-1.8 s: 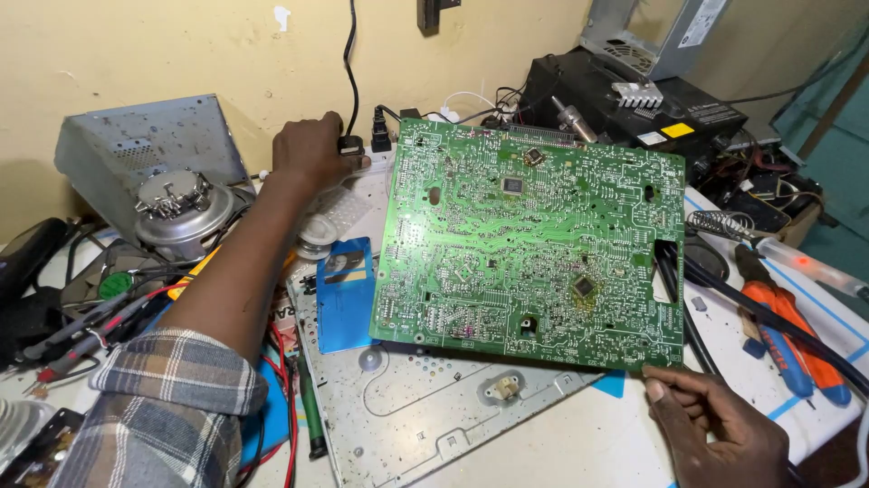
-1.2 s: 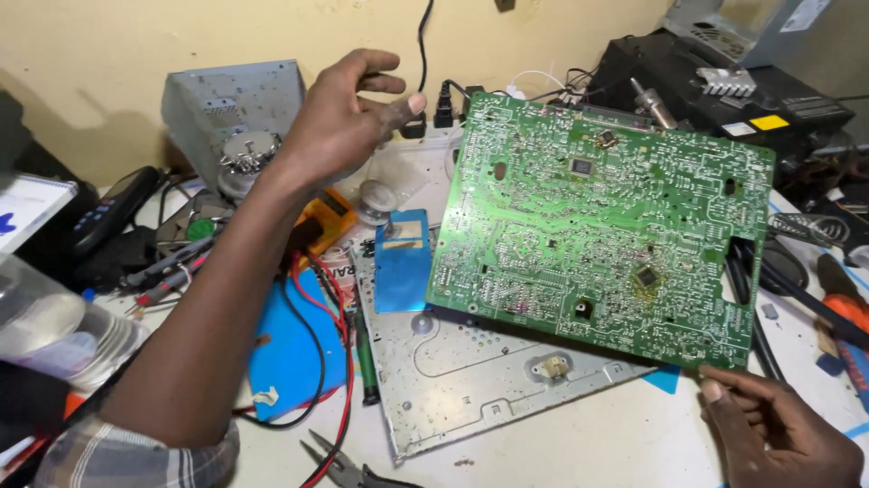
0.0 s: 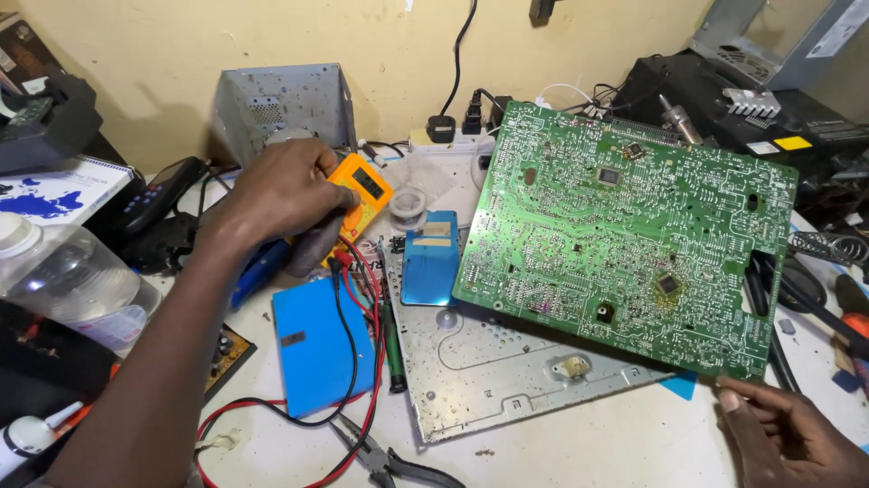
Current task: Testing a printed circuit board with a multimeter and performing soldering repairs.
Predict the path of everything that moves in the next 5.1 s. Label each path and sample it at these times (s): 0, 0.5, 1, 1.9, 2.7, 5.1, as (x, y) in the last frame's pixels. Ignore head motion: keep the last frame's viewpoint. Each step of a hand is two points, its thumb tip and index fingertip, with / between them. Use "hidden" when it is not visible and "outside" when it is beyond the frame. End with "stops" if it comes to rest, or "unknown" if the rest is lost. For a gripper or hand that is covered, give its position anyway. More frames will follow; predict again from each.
yellow-orange digital multimeter: (354, 198) (318, 101) (668, 269) (490, 129) (338, 44) (379, 191)
left hand: (353, 201)/(332, 188) (314, 83)/(301, 64) (651, 293)/(660, 230) (508, 138)/(488, 83) (345, 0)/outside (383, 184)/(361, 146)
right hand: (720, 396)/(713, 381) (718, 387)/(723, 372) (642, 419)/(669, 326) (570, 455)/(553, 419) (379, 370)/(370, 362) unknown

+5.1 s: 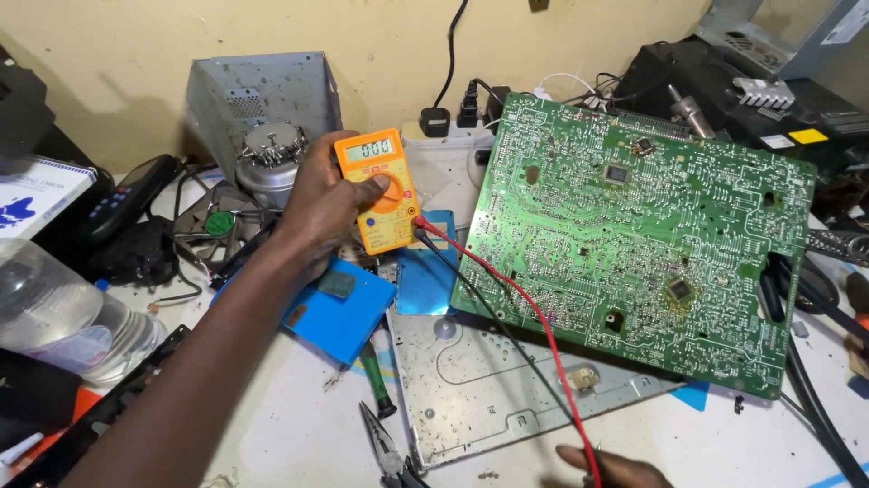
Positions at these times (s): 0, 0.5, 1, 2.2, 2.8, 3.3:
yellow-orange digital multimeter: (379, 191) (401, 205) (395, 209) stops
left hand: (383, 183)/(358, 142) (403, 196)/(375, 158) (399, 202)/(375, 168) (382, 175)/(371, 166) (410, 145)/(413, 117) (597, 387)/(595, 356)

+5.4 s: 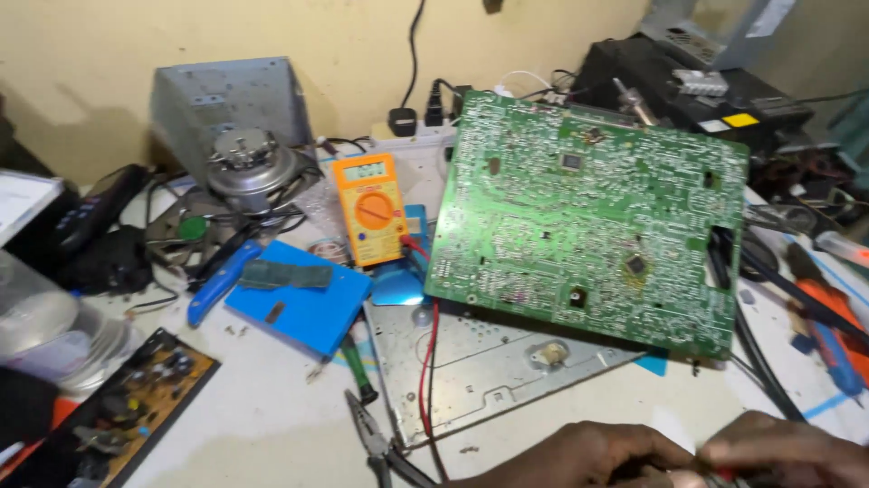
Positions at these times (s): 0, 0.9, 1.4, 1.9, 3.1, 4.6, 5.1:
pair of red and black test probes: (709, 474) (569, 358) (568, 346) (561, 339) (534, 329) (534, 332) (540, 334)
soldering iron with translucent handle: (826, 243) (826, 243) (826, 243) (852, 235) (727, 398) (697, 402) (697, 407)
left hand: (679, 463)/(705, 468) (584, 351)/(596, 373) (582, 338)/(593, 349) (578, 333)/(591, 339) (552, 322)/(561, 336) (562, 329)/(558, 341) (563, 331)/(564, 345)
right hand: outside/(706, 431) (632, 345)/(598, 326) (647, 327)/(638, 311) outside (757, 409)/(766, 408) (715, 412)/(708, 390) (719, 425)/(698, 392)

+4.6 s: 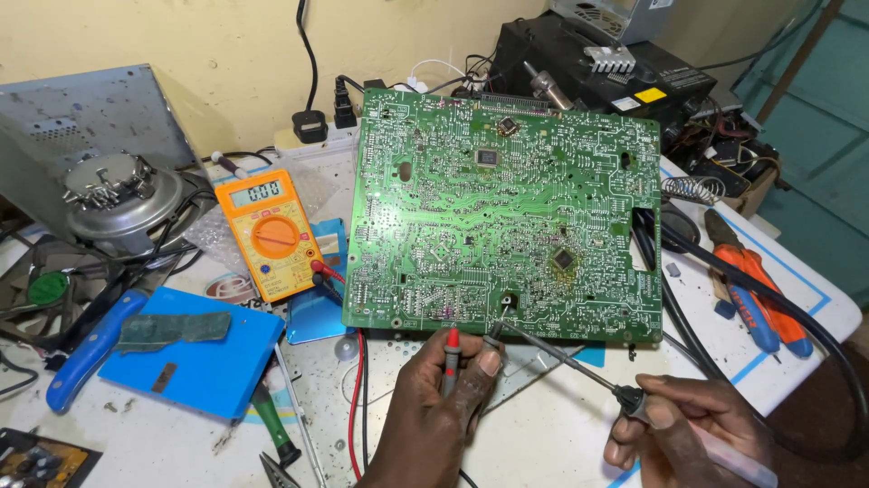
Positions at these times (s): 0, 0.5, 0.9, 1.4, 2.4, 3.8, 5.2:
soldering iron with translucent handle: (637, 404) (637, 411) (636, 409) (662, 401) (650, 421) (663, 398) (654, 416)
left hand: (495, 351)/(494, 363) (496, 354)/(499, 367) (496, 355)/(500, 370) (503, 361)/(515, 377) (496, 355)/(521, 365) (491, 351)/(512, 372) (508, 362)/(504, 355)
right hand: (655, 409)/(647, 385) (660, 422)/(638, 390) (652, 415)/(642, 398) (674, 415)/(671, 388) (676, 432)/(662, 403) (679, 414)/(677, 389) (681, 423)/(668, 402)

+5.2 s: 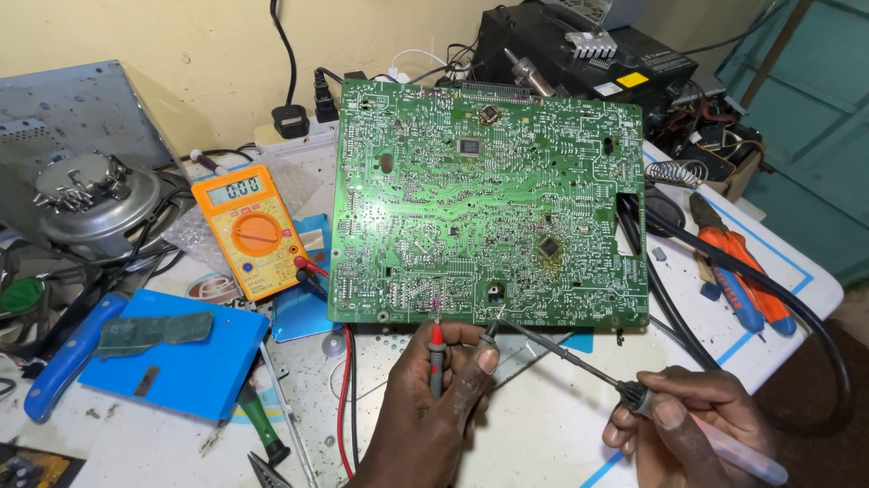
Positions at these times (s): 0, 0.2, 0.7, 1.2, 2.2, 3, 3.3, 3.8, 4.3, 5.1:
pair of red and black test probes: (458, 352) (457, 354) (459, 356) (460, 355) (456, 365) (487, 362) stops
left hand: (492, 351)/(488, 344) (495, 357)/(486, 341) (495, 361)/(480, 346) (494, 358)/(482, 345) (446, 340)/(473, 346) (493, 359)/(485, 362) stops
right hand: (665, 405)/(653, 384) (662, 406)/(650, 384) (663, 407)/(647, 383) (663, 393)/(655, 375) (663, 396)/(665, 394) (667, 408)/(647, 385) (668, 410)/(646, 385) (661, 420)/(645, 391) (649, 423)/(639, 388) (652, 421)/(639, 390)

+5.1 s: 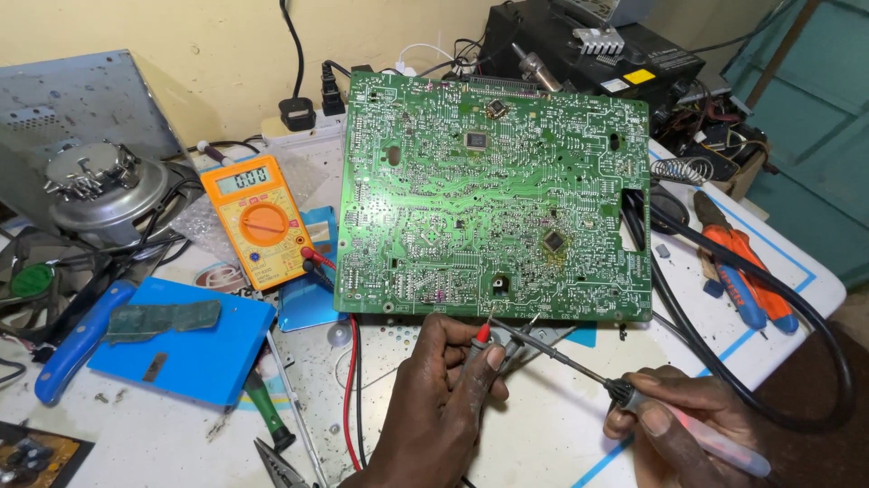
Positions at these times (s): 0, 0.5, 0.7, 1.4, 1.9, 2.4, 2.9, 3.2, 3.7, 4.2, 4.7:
left hand: (497, 348)/(487, 351) (496, 349)/(483, 354) (495, 349)/(481, 353) (496, 347)/(491, 351) (497, 344)/(498, 351) (494, 344)/(501, 351) (494, 343)/(502, 351) stops

